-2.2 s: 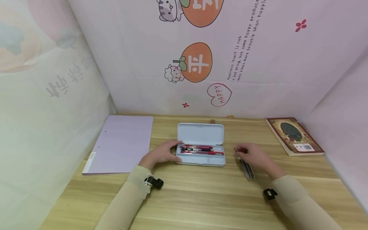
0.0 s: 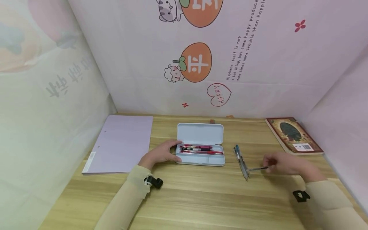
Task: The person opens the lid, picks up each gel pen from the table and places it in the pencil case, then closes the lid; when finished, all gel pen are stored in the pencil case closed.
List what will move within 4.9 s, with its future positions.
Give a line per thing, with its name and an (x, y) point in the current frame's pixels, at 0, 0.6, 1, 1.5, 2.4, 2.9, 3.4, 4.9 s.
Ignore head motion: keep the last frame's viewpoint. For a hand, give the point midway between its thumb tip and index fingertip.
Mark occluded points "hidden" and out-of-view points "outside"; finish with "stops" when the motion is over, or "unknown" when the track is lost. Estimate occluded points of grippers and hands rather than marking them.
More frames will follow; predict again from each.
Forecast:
clear gel pen with teal cap: (265, 168) (231, 153) (210, 148) (202, 148) (200, 149) (200, 149) (200, 150) (203, 151)
right hand: (269, 170) (240, 154) (224, 149) (214, 148) (210, 149) (210, 149) (210, 150) (245, 153)

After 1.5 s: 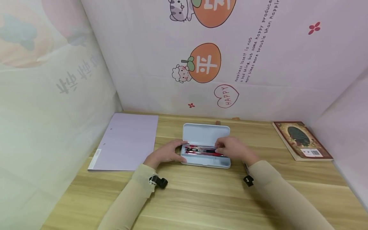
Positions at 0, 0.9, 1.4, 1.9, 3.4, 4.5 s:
right hand: (220, 150) (216, 151) (216, 151) (216, 152) (251, 156) (250, 157)

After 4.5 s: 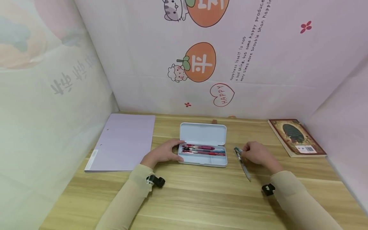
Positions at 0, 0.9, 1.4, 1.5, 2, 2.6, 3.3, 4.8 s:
clear gel pen with blue cap: (243, 160) (234, 148) (215, 146) (211, 146) (196, 146) (196, 147) (197, 146) (201, 148)
right hand: (246, 155) (231, 146) (211, 144) (207, 145) (196, 145) (194, 146) (200, 144) (245, 165)

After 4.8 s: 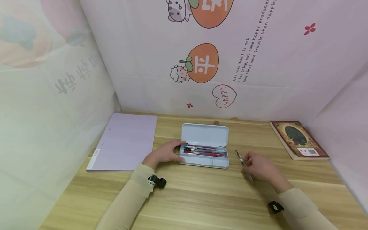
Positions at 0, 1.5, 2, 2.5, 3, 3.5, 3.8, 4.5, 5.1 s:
clear gel pen with black tip: (244, 165) (240, 151) (221, 147) (208, 146) (203, 147) (203, 147) (205, 148) (205, 148) hidden
right hand: (247, 167) (245, 152) (227, 149) (216, 146) (211, 147) (212, 145) (224, 132) (231, 128) (230, 149)

